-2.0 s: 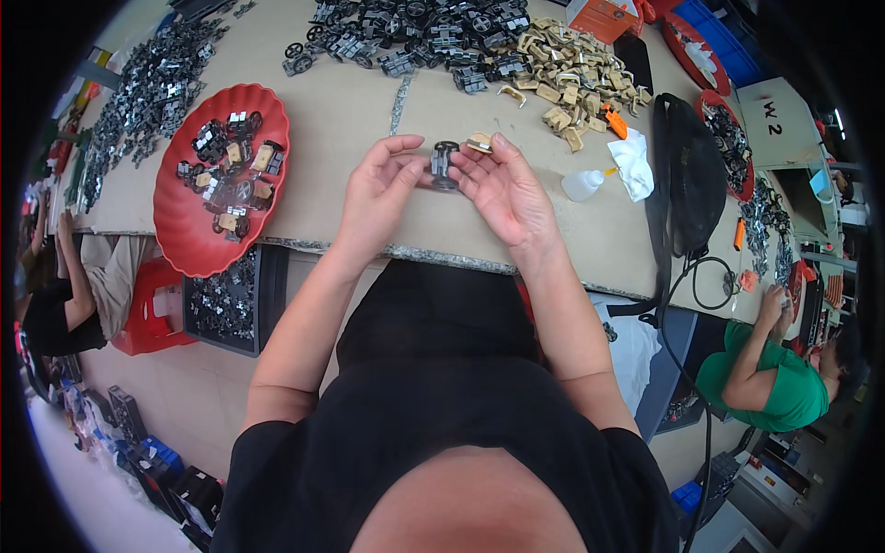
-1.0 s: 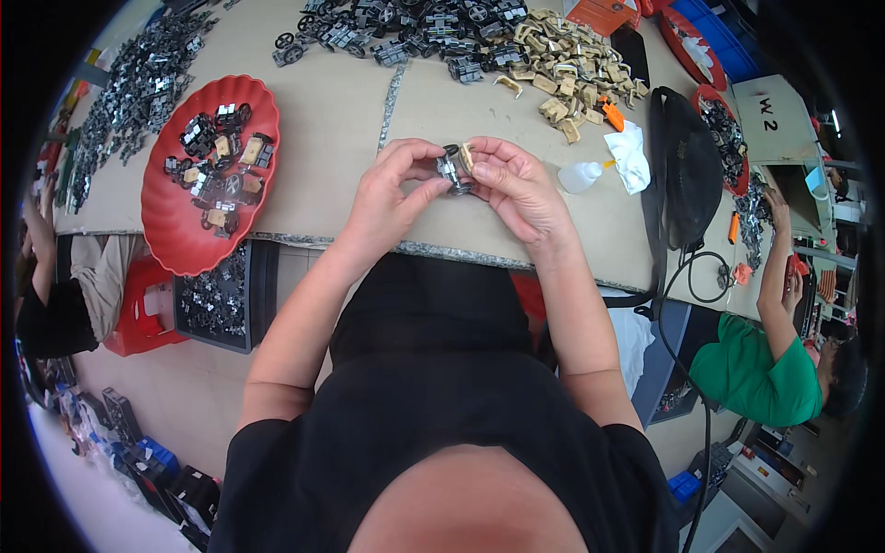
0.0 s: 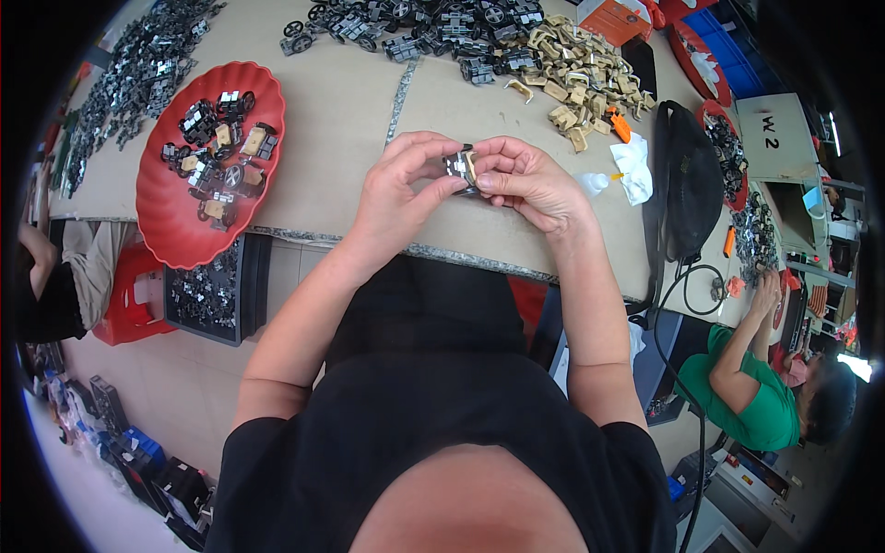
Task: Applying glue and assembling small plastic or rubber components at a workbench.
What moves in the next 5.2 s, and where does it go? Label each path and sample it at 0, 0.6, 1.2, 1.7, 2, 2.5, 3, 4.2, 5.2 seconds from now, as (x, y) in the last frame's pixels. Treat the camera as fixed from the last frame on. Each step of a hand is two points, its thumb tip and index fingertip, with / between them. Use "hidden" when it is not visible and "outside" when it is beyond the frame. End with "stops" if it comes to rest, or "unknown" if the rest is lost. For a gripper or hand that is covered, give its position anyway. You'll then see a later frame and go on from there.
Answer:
black toy car chassis: (460, 169) (466, 173) (458, 176) (452, 173) (456, 185) (455, 198) (456, 199) (468, 171) (469, 164)
tan plastic roof piece: (470, 167) (474, 173) (459, 172) (453, 168) (454, 174) (457, 190) (458, 193) (473, 180) (474, 175)
left hand: (456, 180)/(459, 147) (460, 185)/(463, 154) (452, 188)/(452, 160) (450, 186)/(440, 167) (448, 192)/(447, 164) (439, 204)/(447, 182) (446, 207)/(451, 189) (466, 191)/(462, 158) (461, 182)/(456, 156)
right hand: (483, 177)/(475, 152) (481, 170)/(478, 158) (470, 169)/(469, 165) (462, 204)/(454, 175) (465, 205)/(462, 176) (467, 216)/(467, 191) (467, 214)/(469, 192) (478, 190)/(481, 156) (479, 176)/(476, 155)

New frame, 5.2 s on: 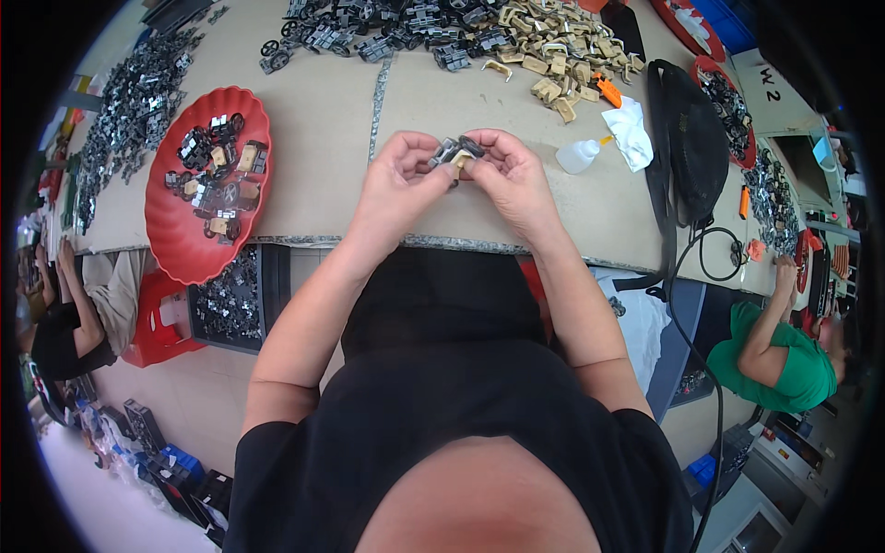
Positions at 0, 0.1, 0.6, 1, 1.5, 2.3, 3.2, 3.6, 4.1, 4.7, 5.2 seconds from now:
black toy car chassis: (455, 151) (451, 153) (350, 135) hidden hidden hidden hidden hidden hidden hidden hidden
tan plastic roof piece: (462, 160) (456, 164) (355, 151) hidden hidden hidden hidden hidden hidden hidden hidden
white glue bottle with yellow nozzle: (578, 155) (578, 155) (578, 155) (581, 151) (589, 150) (577, 148) (567, 140) (576, 141) (577, 149) (563, 168) (552, 183)
pile of tan plastic roof pieces: (567, 46) (567, 46) (567, 46) (567, 46) (574, 57) (552, 65) stops
pile of black toy car chassis: (396, 22) (396, 22) (396, 22) (396, 22) (396, 22) (403, 1) (430, 22) (434, 57) stops
tan plastic roof piece: hidden hidden hidden hidden hidden (476, 147) (476, 147) (476, 153) (475, 160) (475, 169) (476, 170)
left hand: (449, 169)/(441, 144) (449, 169)/(444, 145) (351, 155)/(334, 131) (273, 105)/(259, 77) (565, 29)/(552, 10) outside (358, 41)/(348, 35) (482, 163)/(486, 140) (469, 160)/(471, 147) (481, 177)/(481, 157) (472, 178)/(476, 157)
right hand: (466, 161)/(461, 140) (464, 165)/(459, 143) (499, 179)/(513, 146) (564, 155)/(581, 133) (573, 148)/(578, 131) (567, 156)/(574, 131) (558, 145)/(567, 124) (570, 142)/(579, 118) (583, 151)/(579, 129) (578, 163)/(569, 151) (552, 181)/(552, 164)

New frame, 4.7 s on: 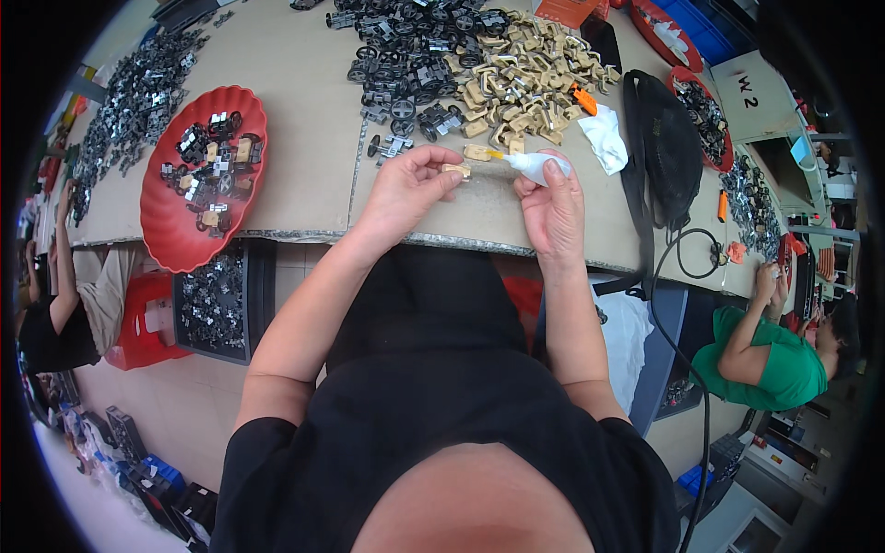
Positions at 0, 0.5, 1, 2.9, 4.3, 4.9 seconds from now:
white glue bottle with yellow nozzle: (538, 167) (527, 180) (524, 182) hidden (568, 166) (565, 165)
tan plastic roof piece: (455, 170) (456, 172) (457, 172) hidden (458, 172) (488, 195)
right hand: (552, 163)/(544, 152) (527, 178)/(528, 164) (517, 181)/(523, 167) unknown

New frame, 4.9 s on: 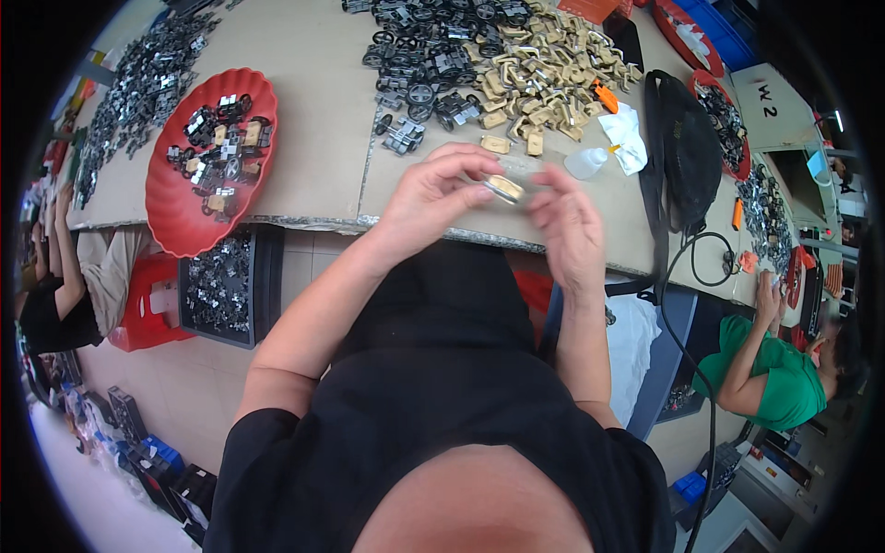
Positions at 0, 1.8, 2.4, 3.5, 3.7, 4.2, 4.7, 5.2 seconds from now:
tan plastic roof piece: (505, 188) (460, 171) (463, 169) (454, 170) (456, 169) (451, 169) (459, 183) (453, 194)
black toy car chassis: (401, 134) (448, 165) (449, 165) (445, 168) (447, 167) (445, 170) (455, 188) (451, 198)
left hand: (487, 190)/(497, 169) (454, 186)/(450, 146) (454, 182)/(448, 146) (451, 186)/(443, 151) (452, 184)/(447, 150) (441, 174)/(437, 155) (442, 200)/(446, 171) (440, 212)/(439, 189)
right hand: (566, 193)/(562, 168) (476, 177)/(466, 164) (475, 172)/(464, 162) (467, 177)/(459, 166) (469, 176)/(460, 167) (454, 191)/(448, 169) (462, 208)/(457, 181) (463, 216)/(459, 192)

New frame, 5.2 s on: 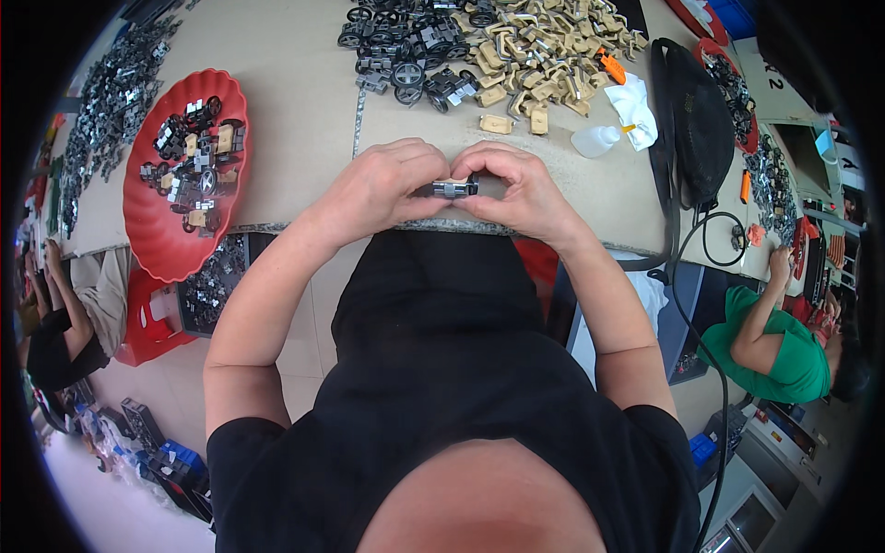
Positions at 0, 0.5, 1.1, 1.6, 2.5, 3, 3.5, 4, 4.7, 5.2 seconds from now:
tan plastic roof piece: (454, 181) (455, 179) (457, 157) (457, 159) (464, 160) (430, 162) hidden hidden hidden hidden
black toy car chassis: (452, 188) (452, 186) (460, 149) (456, 151) (461, 147) (433, 148) hidden hidden hidden hidden
tan plastic roof piece: (496, 123) (496, 123) (496, 123) (496, 123) (496, 123) (496, 123) (496, 123) (496, 123) (490, 104) (482, 132)
left hand: (441, 201)/(439, 178) (438, 198)/(437, 176) (434, 180)/(451, 157) (455, 170)/(455, 134) (455, 167)/(448, 137) (424, 162)/(421, 141) (147, 214)/(138, 204) (472, 146)/(478, 117) (476, 143)/(507, 121) (462, 122)/(479, 116)
right hand: (466, 205)/(461, 178) (464, 202)/(461, 178) (465, 168)/(459, 138) (467, 169)/(464, 135) (464, 161)/(458, 132) (435, 173)/(443, 128) (424, 169)/(419, 143) (574, 194)/(585, 186) (592, 139)/(607, 122) (592, 140)/(581, 122)

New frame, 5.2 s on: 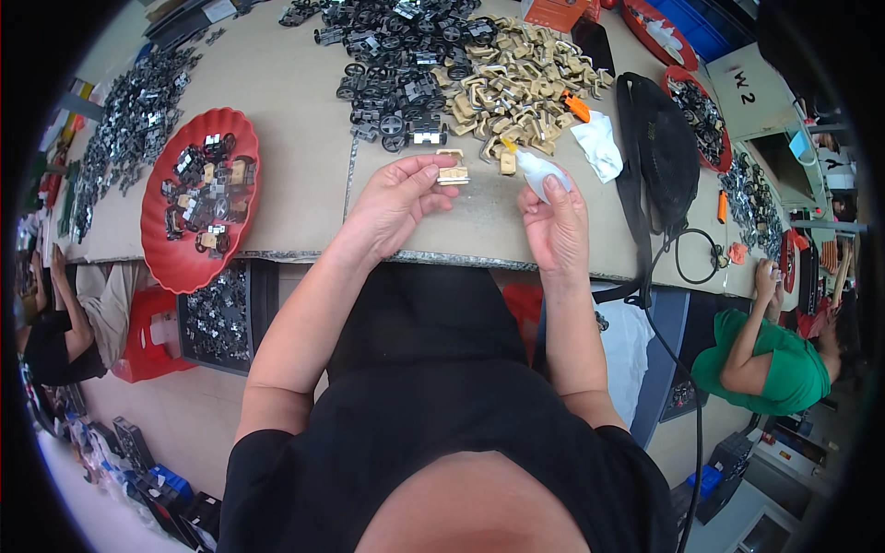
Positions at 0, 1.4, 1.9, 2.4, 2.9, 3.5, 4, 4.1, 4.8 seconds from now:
white glue bottle with yellow nozzle: (542, 174) (515, 198) (512, 198) (511, 200) (512, 200) (535, 188) (521, 191) (521, 191) (540, 186)
left hand: (437, 168)/(453, 162) (442, 192)/(448, 168) stops
right hand: (552, 176)/(543, 161) (500, 202)/(512, 186) (498, 202)/(511, 186) (491, 204)/(512, 188) (493, 204)/(514, 188) (534, 185)/(538, 174) (513, 189)/(520, 176) (512, 188)/(520, 176) (528, 185)/(537, 172)

